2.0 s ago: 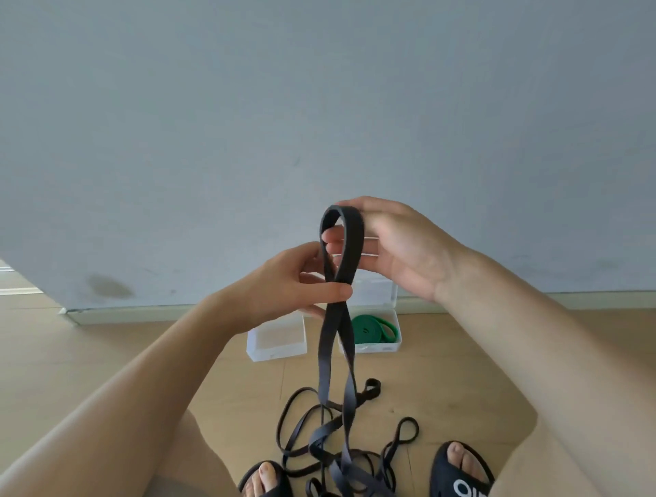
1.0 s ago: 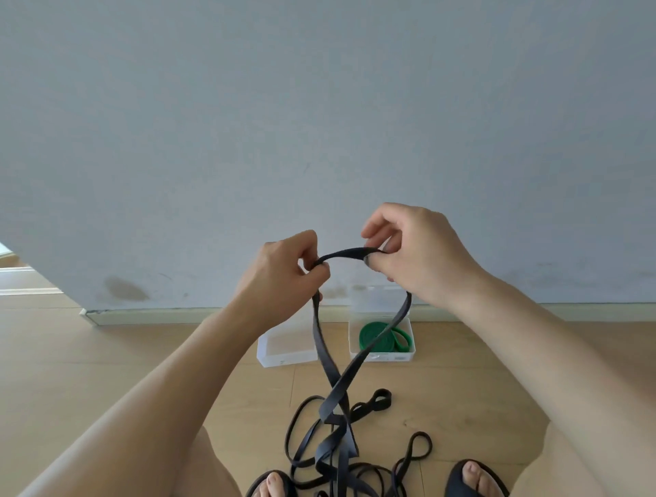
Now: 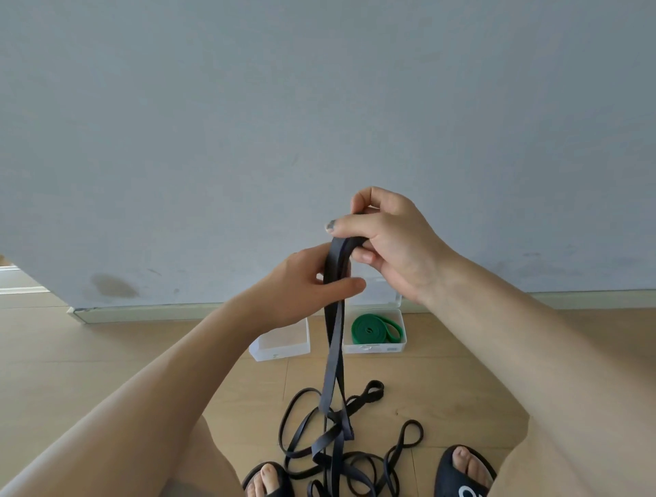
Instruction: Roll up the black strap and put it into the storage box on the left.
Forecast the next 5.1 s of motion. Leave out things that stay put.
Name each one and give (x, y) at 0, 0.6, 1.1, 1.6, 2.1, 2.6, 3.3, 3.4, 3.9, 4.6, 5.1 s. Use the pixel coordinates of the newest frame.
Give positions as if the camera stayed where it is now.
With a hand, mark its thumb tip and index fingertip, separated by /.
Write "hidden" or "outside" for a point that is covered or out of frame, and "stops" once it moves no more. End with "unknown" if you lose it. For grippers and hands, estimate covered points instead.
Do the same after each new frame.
wide black elastic strap: (334, 343) (339, 340) (317, 337) (313, 347) (306, 351) (313, 346) (338, 337) (342, 321) (331, 314) (295, 300) (290, 309)
left hand: (359, 279)/(344, 281) (347, 291)/(347, 283) (342, 303)/(330, 297) (327, 306)/(325, 301) (345, 288)/(332, 291) (341, 308)/(330, 289) (327, 263)/(354, 289) (330, 271)/(351, 297) (338, 280)/(348, 333) (309, 278)/(303, 324) (325, 262)/(303, 312)
right hand: (329, 233)/(354, 215) (363, 215)/(368, 196) (377, 204)/(387, 190) (397, 201)/(417, 192) (377, 234)/(372, 230) (321, 244)/(326, 254) (348, 191)/(359, 207) (352, 189)/(362, 205) (394, 172)/(405, 185) (412, 239)/(413, 249) (307, 259)/(303, 316)

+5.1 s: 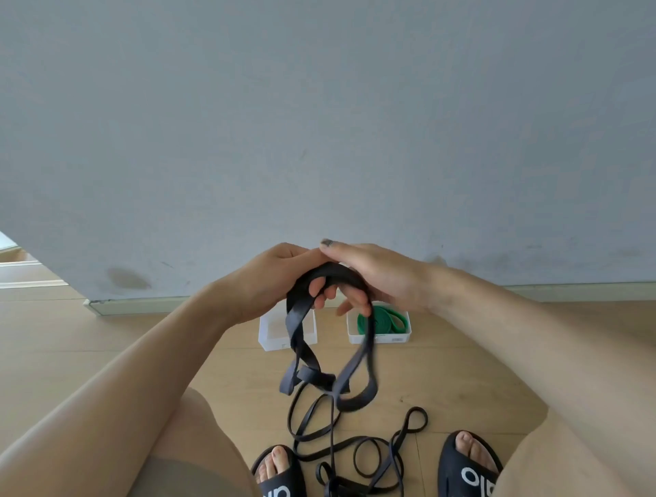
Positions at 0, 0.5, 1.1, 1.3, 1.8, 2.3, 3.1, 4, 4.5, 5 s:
wide black elastic strap: (302, 292) (335, 260) (330, 261) (327, 246) (370, 224) (359, 235) (355, 243) (319, 263) (334, 254) (341, 249)
left hand: (335, 249)/(315, 295) (331, 276)/(335, 300) (313, 249)/(319, 266) (311, 243)/(309, 264) (338, 289)/(316, 295) (362, 263)/(356, 268) (337, 266)/(326, 277) (303, 279)/(310, 274) (311, 273)/(305, 276) (317, 275)/(304, 280)
right hand: (318, 246)/(314, 299) (339, 224)/(345, 224) (374, 203)/(380, 205) (372, 210)/(376, 212) (372, 205)/(368, 211) (367, 208)/(357, 218) (392, 206)/(389, 214) (324, 246)/(344, 258) (363, 233)/(385, 246) (370, 222)/(391, 233)

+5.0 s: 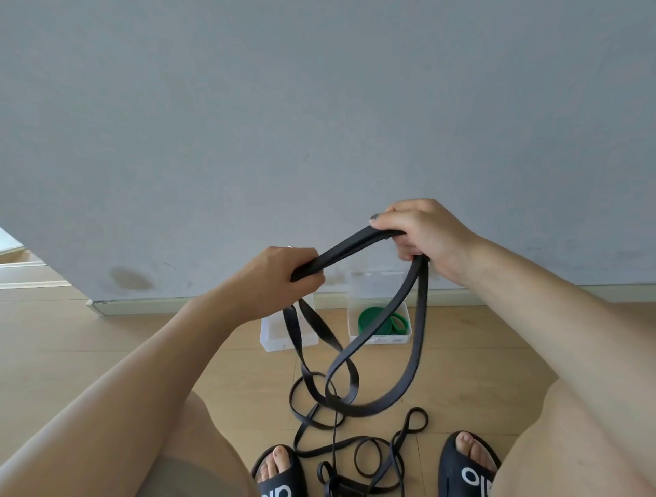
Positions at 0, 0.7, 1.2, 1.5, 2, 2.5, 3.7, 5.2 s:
wide black elastic strap: (343, 249) (336, 265) (334, 258) (351, 256) (344, 256) (343, 269) (356, 243) (334, 289)
left hand: (320, 275)/(307, 280) (338, 275)/(324, 280) (305, 287)/(286, 283) (313, 278)/(284, 288) (297, 265)/(283, 271) (313, 267)/(299, 266) (321, 271)/(322, 275) (329, 274)/(328, 281)
right hand: (372, 223)/(393, 234) (334, 246)/(353, 285) (361, 234)/(395, 246) (386, 228)/(419, 235) (385, 231)/(416, 243) (340, 242)/(353, 268) (341, 228)/(371, 247) (313, 268)/(339, 295)

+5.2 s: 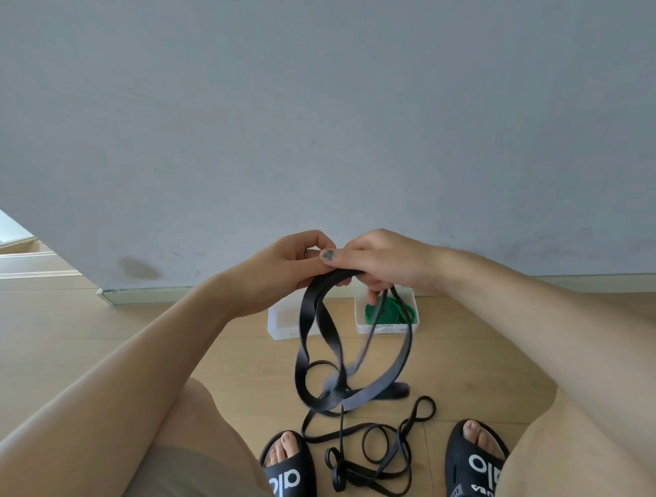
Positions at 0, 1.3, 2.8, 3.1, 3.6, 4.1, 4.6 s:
wide black elastic strap: (343, 277) (387, 233) (450, 261) (454, 269) (398, 288) (407, 326) (447, 275)
left hand: (339, 261)/(337, 269) (325, 260)/(321, 257) (335, 261)/(342, 260) (344, 287)/(341, 270) (323, 294)/(340, 285) (330, 314)/(328, 280) (315, 286)/(309, 286)
right hand: (322, 255)/(349, 283) (362, 219)/(396, 230) (411, 192)/(419, 210) (409, 202)/(419, 220) (368, 255)/(370, 297) (346, 262)/(360, 279) (396, 203)/(412, 217)

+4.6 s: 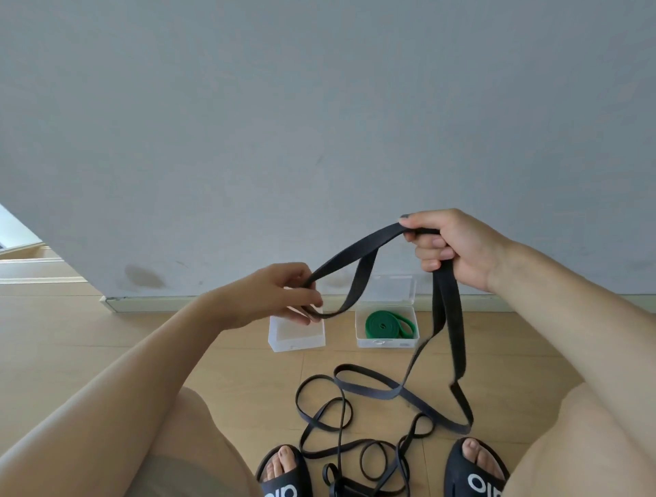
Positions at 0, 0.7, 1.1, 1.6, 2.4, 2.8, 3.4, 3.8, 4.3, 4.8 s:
wide black elastic strap: (446, 292) (449, 296) (416, 314) (342, 331) (336, 336) (334, 331) (336, 336) (340, 334) (351, 328) (336, 330)
left hand: (318, 299)/(312, 299) (269, 234)/(269, 246) (285, 220)/(283, 225) (334, 250)/(334, 242) (347, 249)/(341, 238) (349, 256)/(331, 251) (345, 249)/(344, 241) (346, 249)/(345, 243) (344, 237)/(341, 228) (342, 238)/(331, 237)
right hand: (397, 222)/(413, 236) (397, 242)/(411, 254) (371, 290)/(382, 313) (352, 224)/(345, 253) (343, 235)/(341, 247) (336, 237)/(346, 242) (343, 232)/(353, 230) (345, 237)/(356, 232) (343, 216)/(355, 219) (345, 225)/(347, 239)

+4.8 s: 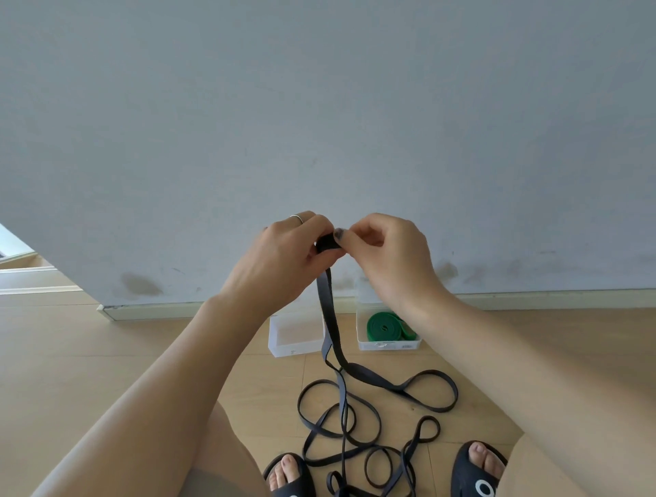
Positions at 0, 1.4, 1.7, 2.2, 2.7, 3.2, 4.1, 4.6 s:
wide black elastic strap: (334, 340) (338, 339) (341, 340) (341, 331) (351, 331) (340, 334) (353, 341) (360, 341)
left hand: (338, 244)/(327, 243) (335, 245)/(325, 243) (340, 251)/(330, 247) (336, 248)/(332, 242) (344, 248)/(334, 234) (335, 258)/(338, 247) (346, 253)/(345, 249) (348, 257)/(344, 248)
right hand: (341, 230)/(344, 245) (331, 242)/(338, 252) (325, 253)/(344, 246) (335, 239)/(329, 247) (339, 233)/(331, 238) (324, 250)/(354, 238) (334, 252)/(345, 250) (343, 246)/(347, 250)

